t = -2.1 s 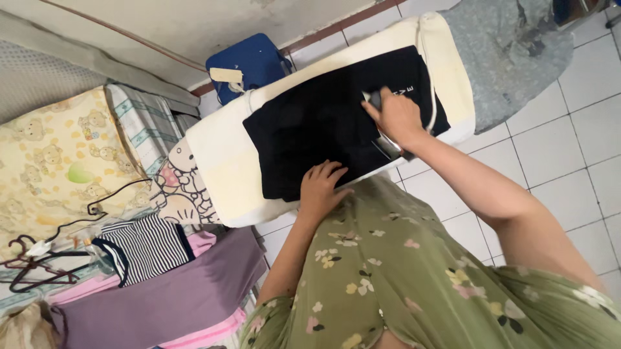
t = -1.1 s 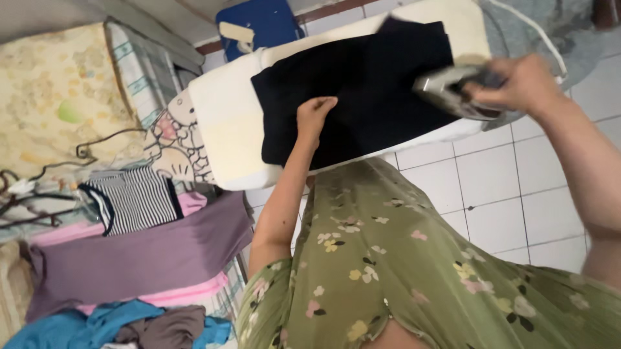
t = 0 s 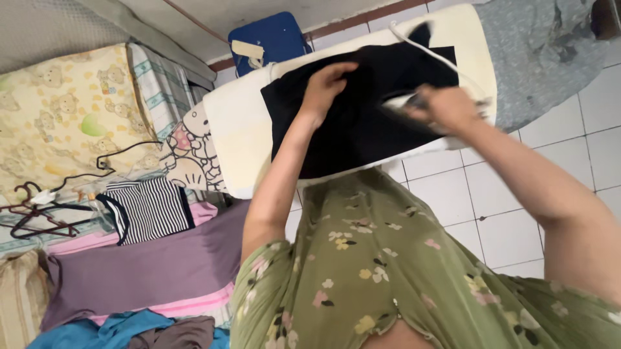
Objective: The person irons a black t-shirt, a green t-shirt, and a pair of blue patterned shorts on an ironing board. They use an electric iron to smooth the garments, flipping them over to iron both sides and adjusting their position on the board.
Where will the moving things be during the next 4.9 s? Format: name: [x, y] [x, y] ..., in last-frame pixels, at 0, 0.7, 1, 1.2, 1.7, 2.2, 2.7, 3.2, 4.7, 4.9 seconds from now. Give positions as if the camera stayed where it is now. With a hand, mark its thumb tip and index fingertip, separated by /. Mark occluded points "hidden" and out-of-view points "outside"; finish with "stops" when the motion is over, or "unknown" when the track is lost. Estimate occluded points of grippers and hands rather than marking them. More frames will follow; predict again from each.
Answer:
electric iron: [427, 111] [440, 65] [408, 112] [376, 94] [322, 61] [447, 55] [480, 56] [459, 71] [393, 77] [398, 69]
black shorts with white drawstring: [354, 111] [362, 115] [355, 117] [356, 123] [355, 112] [352, 96] [367, 99] [338, 99] stops
left hand: [342, 87]/[351, 69] [343, 77]/[323, 65] [345, 72]/[337, 74] [343, 107]/[333, 116] [339, 143]/[320, 131] [390, 66]/[390, 69] [307, 83]/[279, 56] [258, 94]/[251, 73] [349, 152]/[357, 144] [353, 167]/[361, 155]
right hand: [409, 113]/[427, 98] [433, 41]/[454, 42] [387, 113]/[402, 102] [358, 91]/[375, 80] [296, 81]/[304, 63] [444, 23]/[464, 26] [477, 22]/[488, 16] [402, 56]/[398, 39] [380, 60]/[401, 56] [384, 46]/[404, 41]

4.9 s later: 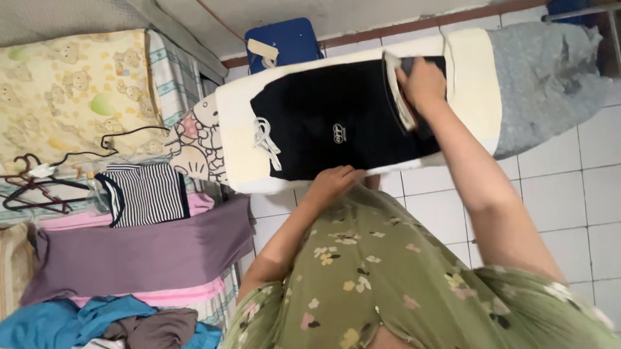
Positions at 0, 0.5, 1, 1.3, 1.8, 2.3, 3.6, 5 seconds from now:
electric iron: [406, 92] [449, 86] [360, 104] [406, 144] [418, 155] [369, 166] [376, 100] [455, 86]
black shorts with white drawstring: [347, 118] [349, 124] [341, 128] [347, 126] [354, 129] [361, 114] [360, 120] [360, 120]
left hand: [352, 182]/[360, 171] [273, 135]/[259, 131] [280, 145]/[252, 138] [292, 171]/[266, 160] [290, 185]/[264, 165] [294, 181]/[267, 154] [281, 113]/[263, 90] [355, 130]/[344, 110]
right hand: [395, 69]/[415, 66] [444, 56]/[463, 60] [348, 89]/[368, 87] [398, 149]/[412, 130] [412, 169]/[427, 149] [357, 180]/[369, 163] [359, 104]/[372, 85] [454, 52]/[473, 59]

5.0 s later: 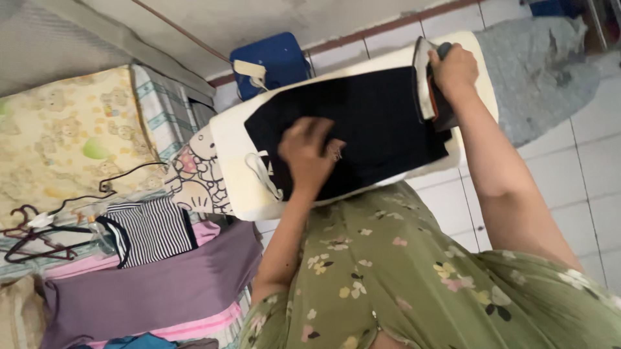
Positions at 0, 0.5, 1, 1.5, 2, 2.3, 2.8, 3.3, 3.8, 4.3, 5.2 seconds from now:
electric iron: [434, 85] [474, 105] [382, 153] [328, 187] [439, 125] [395, 141] [363, 130] [313, 88] [476, 64] [513, 59] [502, 51]
black shorts with white drawstring: [351, 131] [342, 120] [346, 123] [353, 117] [344, 125] [336, 139] [341, 141] [343, 138] [345, 121] [344, 120] [344, 115]
left hand: [339, 146]/[325, 129] [374, 157]/[373, 156] [333, 115]/[330, 115] [348, 85]/[345, 65] [339, 160]/[331, 148] [372, 206]/[372, 201] [319, 143]/[304, 140] [331, 179]/[316, 167] [375, 85]/[384, 83] [387, 161]/[388, 141] [299, 178]/[299, 173]
right hand: [427, 52]/[447, 57] [468, 74]/[488, 80] [388, 157]/[389, 135] [306, 217]/[303, 200] [426, 93]/[450, 92] [388, 129]/[406, 121] [357, 119]/[373, 108] [288, 92]/[300, 82] [455, 45]/[478, 44] [522, 79]/[516, 74] [432, 118]/[440, 105]

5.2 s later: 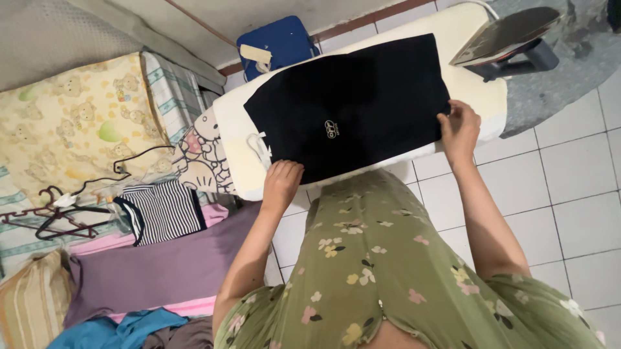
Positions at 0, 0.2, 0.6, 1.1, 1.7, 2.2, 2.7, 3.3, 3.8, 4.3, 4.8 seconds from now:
black shorts with white drawstring: [349, 109] [355, 104] [356, 111] [339, 112] [329, 126] [369, 163] [358, 195] [323, 348] [242, 266] [259, 268] [197, 259]
left hand: [301, 170]/[300, 165] [301, 170]/[299, 167] [321, 176]/[321, 164] [349, 91]/[337, 69] [278, 133]/[283, 109] [366, 158]/[347, 145] [387, 194]/[356, 173] [327, 326]/[324, 315] [248, 288]/[252, 277] outside outside
right hand: [441, 116]/[450, 103] [459, 106]/[468, 96] [447, 119]/[469, 115] [386, 109]/[394, 93] [312, 151]/[310, 126] [412, 137]/[412, 122] [374, 182]/[363, 163] [348, 326]/[347, 315] [283, 262]/[279, 261] [294, 271]/[294, 273] [276, 333]/[278, 335]

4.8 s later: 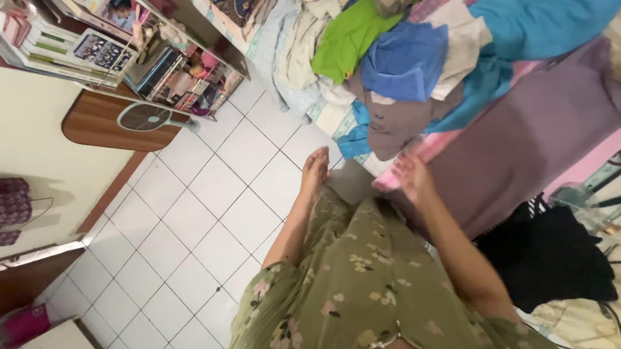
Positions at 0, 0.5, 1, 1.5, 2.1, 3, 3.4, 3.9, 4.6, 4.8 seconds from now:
green t-shirt: [351, 39] [343, 82] [355, 62] [433, 53] [496, 177] outside outside outside outside outside
left hand: [322, 158]/[322, 151] [298, 136]/[301, 128] [328, 75]/[339, 80] [344, 30]/[344, 17] [432, 159]/[462, 118] outside outside [521, 297]/[537, 308] [488, 324]/[504, 303] [502, 326]/[520, 317]
right hand: [411, 154]/[406, 153] [343, 106]/[359, 92] [385, 87]/[381, 79] [502, 72]/[491, 56] [574, 200]/[550, 161] outside outside outside [403, 345]/[450, 340] outside

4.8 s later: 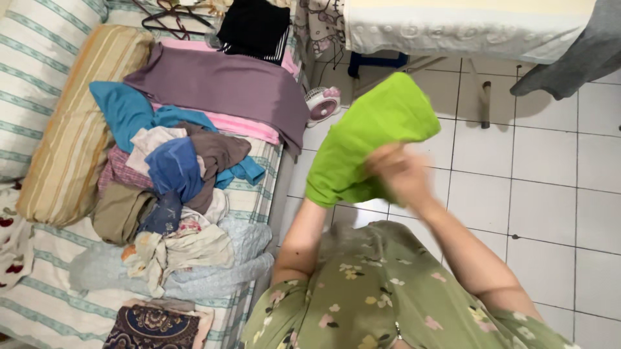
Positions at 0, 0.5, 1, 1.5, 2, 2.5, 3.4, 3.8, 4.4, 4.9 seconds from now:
green t-shirt: [369, 136] [357, 134] [388, 146] [429, 79] outside [466, 19] [457, 27] [459, 34] [478, 37] [478, 37]
left hand: [339, 139]/[344, 128] [335, 114]/[349, 106] [321, 146]/[331, 148] [341, 98]/[349, 89] outside [372, 72]/[364, 75] outside outside [402, 37]/[389, 34] [381, 44]/[377, 45]
right hand: [378, 162]/[372, 162] [433, 107]/[396, 104] [444, 156]/[429, 164] [530, 113]/[511, 105] outside [505, 109]/[505, 113] outside [451, 11]/outside outside [405, 27]/[419, 20]

